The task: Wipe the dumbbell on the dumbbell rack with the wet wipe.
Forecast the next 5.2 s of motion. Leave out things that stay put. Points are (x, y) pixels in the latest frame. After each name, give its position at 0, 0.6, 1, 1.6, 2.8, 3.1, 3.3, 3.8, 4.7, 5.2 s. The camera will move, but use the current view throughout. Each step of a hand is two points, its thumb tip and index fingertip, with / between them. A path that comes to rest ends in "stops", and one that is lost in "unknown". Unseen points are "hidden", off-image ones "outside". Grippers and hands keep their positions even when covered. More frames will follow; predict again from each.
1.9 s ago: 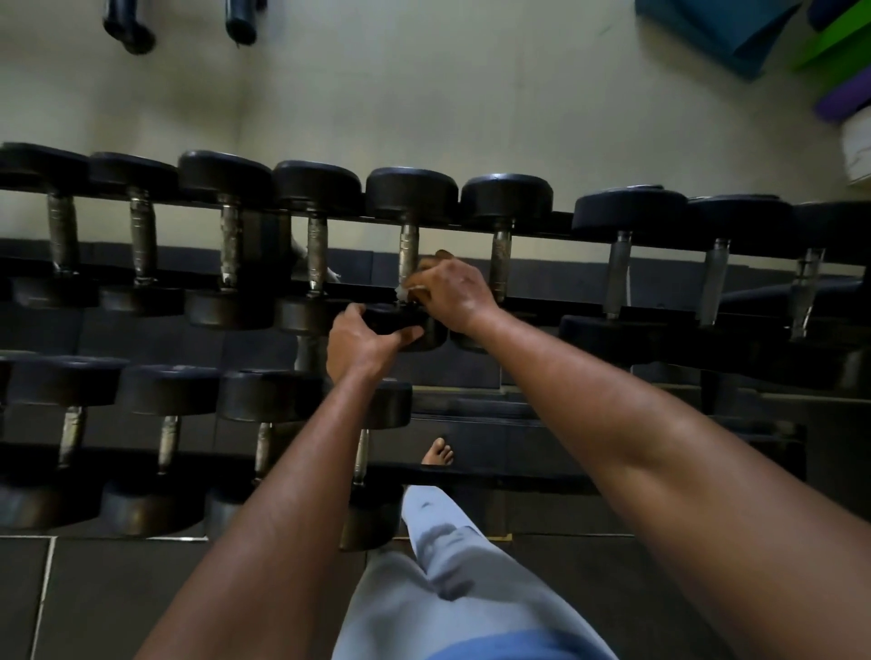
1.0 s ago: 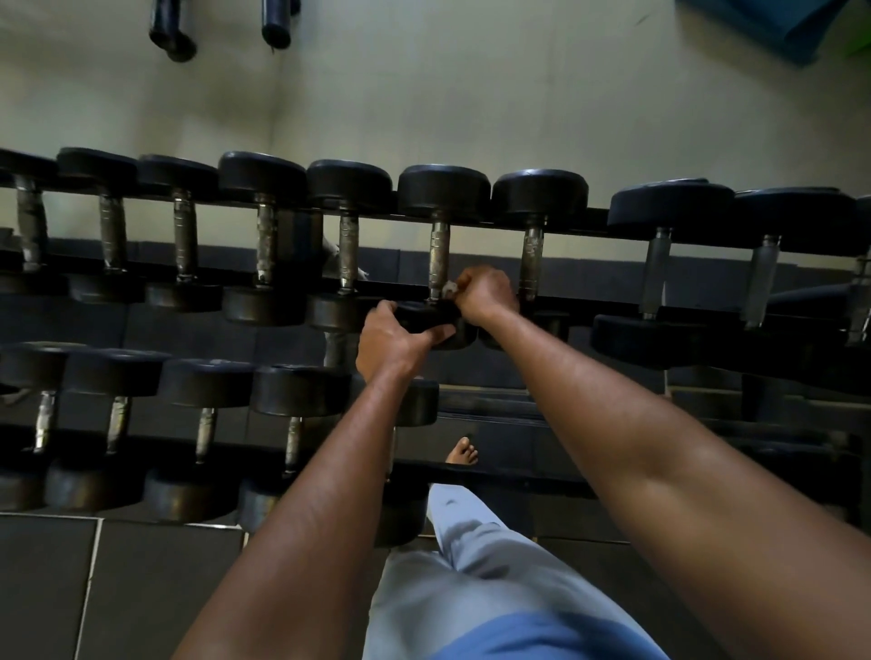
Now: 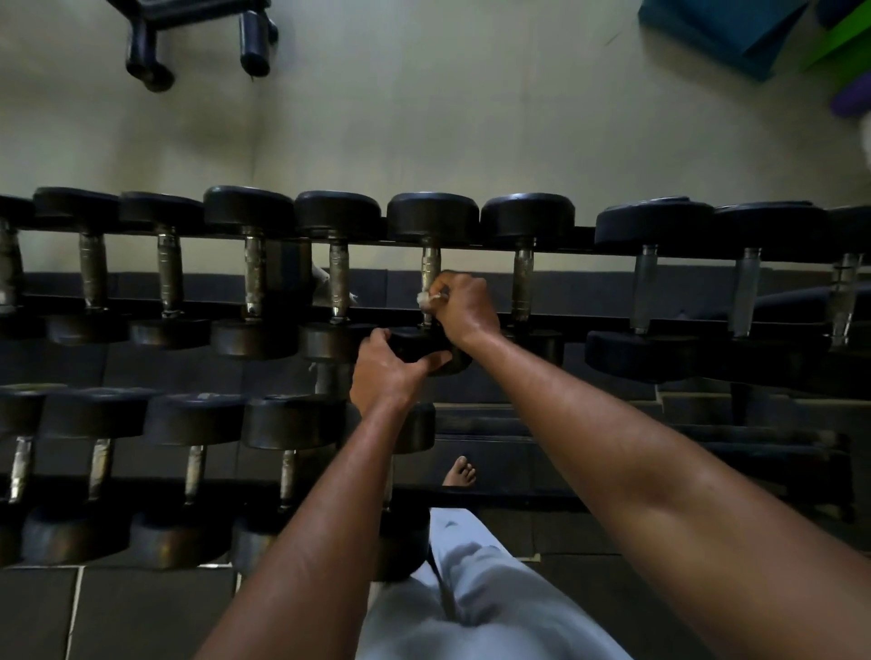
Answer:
white wet wipe: (425, 299) (436, 251) (439, 254) (443, 310) (406, 290) (399, 326) (419, 296) (435, 256) (421, 272) (427, 309)
left hand: (449, 349)/(396, 335) (447, 349)/(395, 334) (447, 350)/(396, 337) (445, 352)/(397, 337) (439, 348)/(386, 332) (435, 350)/(383, 342) (438, 367)/(392, 372) (442, 365)/(403, 349) (450, 341)/(398, 342) (445, 352)/(404, 341)
right hand: (429, 297)/(429, 298) (440, 256)/(445, 254) (433, 251)/(437, 255) (444, 298)/(451, 303) (410, 276)/(404, 274) (410, 325)/(404, 323) (423, 296)/(421, 287) (442, 260)/(443, 253) (429, 279)/(424, 271) (429, 316)/(433, 317)

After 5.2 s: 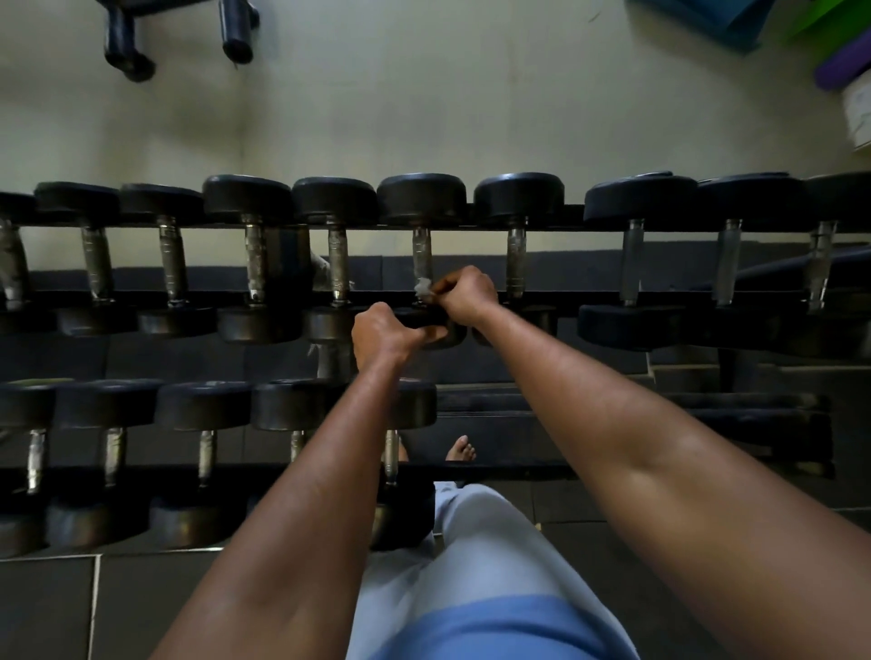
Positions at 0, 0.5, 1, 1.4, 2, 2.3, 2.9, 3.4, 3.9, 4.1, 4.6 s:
white wet wipe: (425, 288) (425, 294) (437, 285) (434, 243) (397, 237) (401, 239) (401, 302) (471, 293) (592, 322) (612, 331) (600, 302)
left hand: (444, 328)/(404, 320) (437, 329)/(400, 312) (437, 328)/(401, 312) (438, 327)/(399, 313) (434, 323)/(387, 310) (426, 325)/(381, 313) (424, 330)/(380, 315) (417, 339)/(389, 316) (506, 357)/(481, 343) (536, 369)/(507, 356) (533, 333)/(501, 325)
right hand: (427, 295)/(431, 296) (422, 294)/(438, 289) (441, 282)/(449, 280) (439, 241)/(441, 243) (407, 232)/(400, 231) (412, 234)/(403, 232) (409, 297)/(407, 299) (465, 290)/(473, 290) (592, 315)/(596, 313) (620, 331)/(617, 315) (609, 302)/(603, 269)

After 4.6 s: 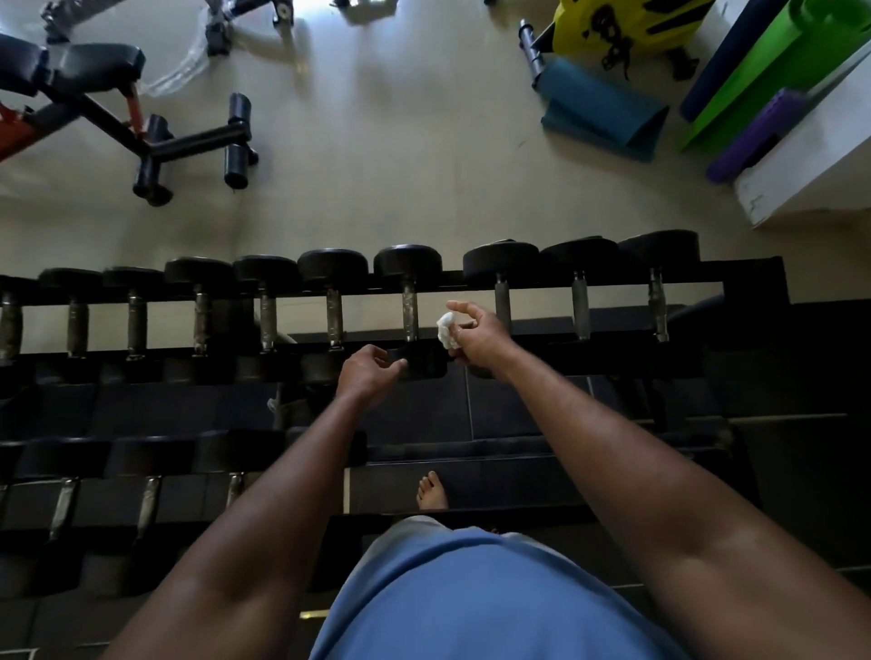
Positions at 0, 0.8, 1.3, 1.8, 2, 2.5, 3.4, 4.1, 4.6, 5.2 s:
white wet wipe: (446, 329) (413, 319) (426, 339) (409, 334) (403, 334) (397, 337) (403, 338) (408, 314) (409, 289) (418, 288)
right hand: (450, 328)/(448, 305) (413, 317)/(412, 314) (421, 335)/(434, 334) (406, 331)/(413, 329) (404, 335)/(404, 332) (397, 339)/(402, 334) (399, 336)/(415, 336) (408, 313)/(416, 310) (407, 288)/(420, 284) (410, 293)/(412, 293)

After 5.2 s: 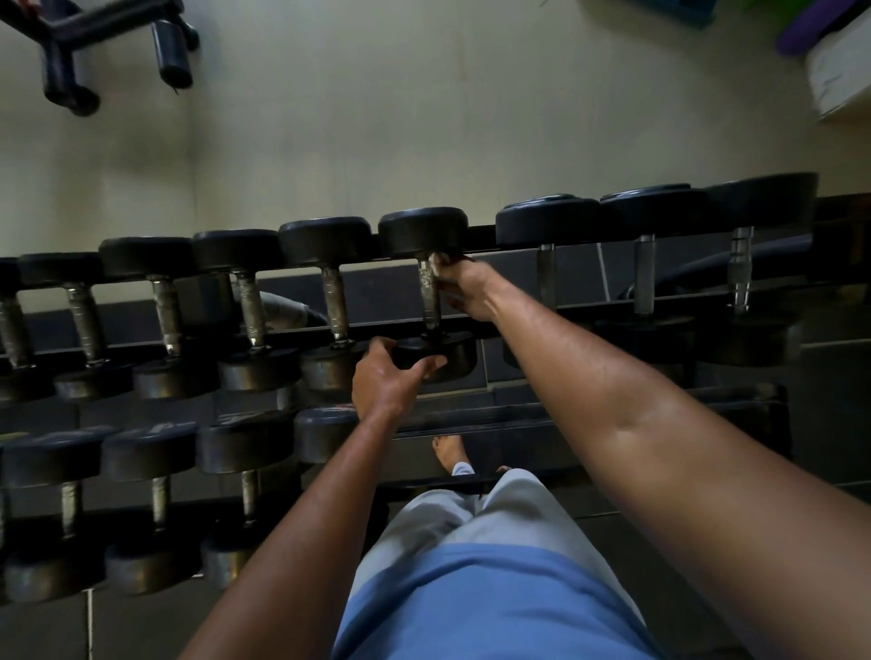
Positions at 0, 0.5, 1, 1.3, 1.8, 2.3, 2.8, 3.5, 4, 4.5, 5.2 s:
white wet wipe: (440, 263) (443, 311) (427, 288) (412, 269) (414, 318) (435, 280) (422, 273) (426, 316) (442, 319) (435, 266) (405, 270)
left hand: (442, 353)/(397, 346) (442, 353)/(397, 347) (439, 353)/(394, 347) (437, 353)/(395, 345) (435, 362)/(392, 359) (464, 368)/(403, 354) (425, 366)/(425, 355) (447, 362)/(396, 350) (443, 362)/(400, 350) (443, 359)/(397, 352) (435, 367)/(390, 358)
right hand: (430, 269)/(431, 269) (437, 309)/(444, 309) (432, 288)/(428, 278) (432, 271)/(412, 262) (421, 313)/(414, 306) (433, 278)/(435, 267) (427, 273)/(428, 264) (426, 315)/(431, 314) (439, 316)/(446, 315) (428, 267)/(436, 262) (411, 273)/(410, 268)

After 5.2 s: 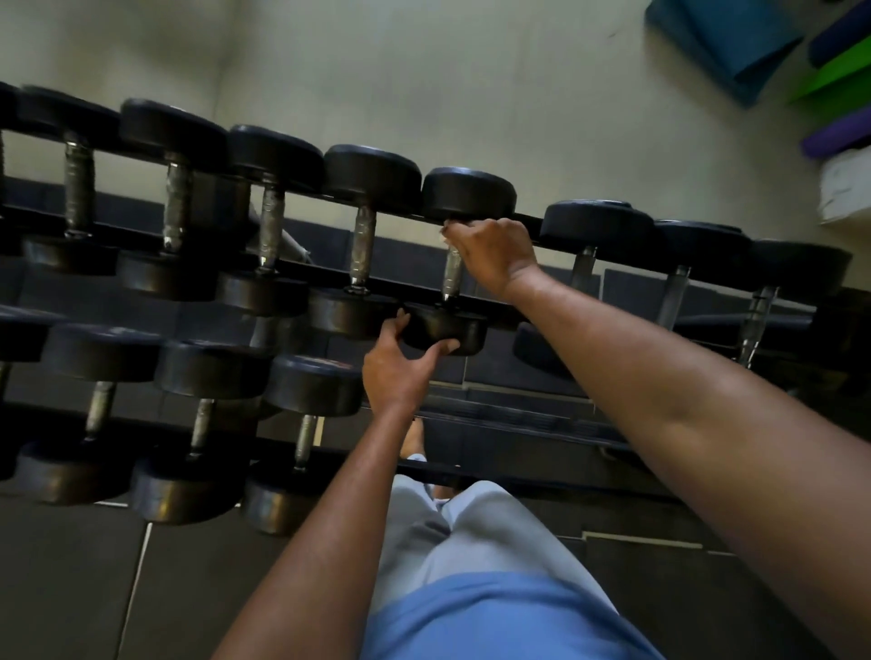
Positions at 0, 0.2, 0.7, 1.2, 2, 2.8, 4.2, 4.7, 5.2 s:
white wet wipe: (448, 233) (442, 234) (431, 296) (483, 306) (668, 370) (569, 317) (574, 320) (588, 260) (593, 268)
left hand: (456, 337)/(408, 317) (454, 337)/(408, 317) (453, 338)/(411, 316) (456, 343)/(416, 320) (624, 383)/(578, 355) (587, 359)/(537, 353) (587, 358)/(539, 348) (591, 358)/(540, 351) (593, 359)/(546, 345)
right hand: (453, 237)/(452, 233) (451, 236)/(447, 233) (433, 294)/(434, 293) (486, 303)/(482, 298) (676, 365)/(676, 359) (574, 316)/(564, 315) (574, 318)/(582, 318) (599, 263)/(598, 264) (601, 265)/(597, 264)

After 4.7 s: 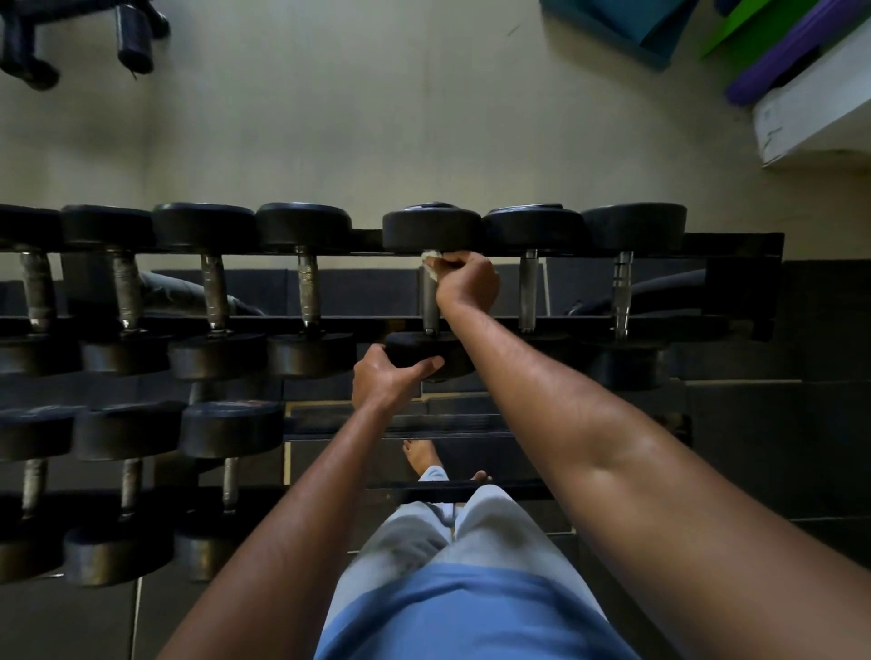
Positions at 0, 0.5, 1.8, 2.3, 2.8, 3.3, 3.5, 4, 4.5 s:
white wet wipe: (431, 261) (445, 267) (429, 290) (406, 266) (412, 287) (415, 312) (414, 317) (415, 329) (456, 319)
right hand: (442, 262)/(442, 263) (451, 263)/(449, 263) (429, 293)/(434, 285) (422, 271)/(413, 270) (429, 272)/(431, 277) (418, 296)/(421, 293) (416, 307)/(424, 306) (414, 329)/(419, 329) (465, 319)/(457, 315)

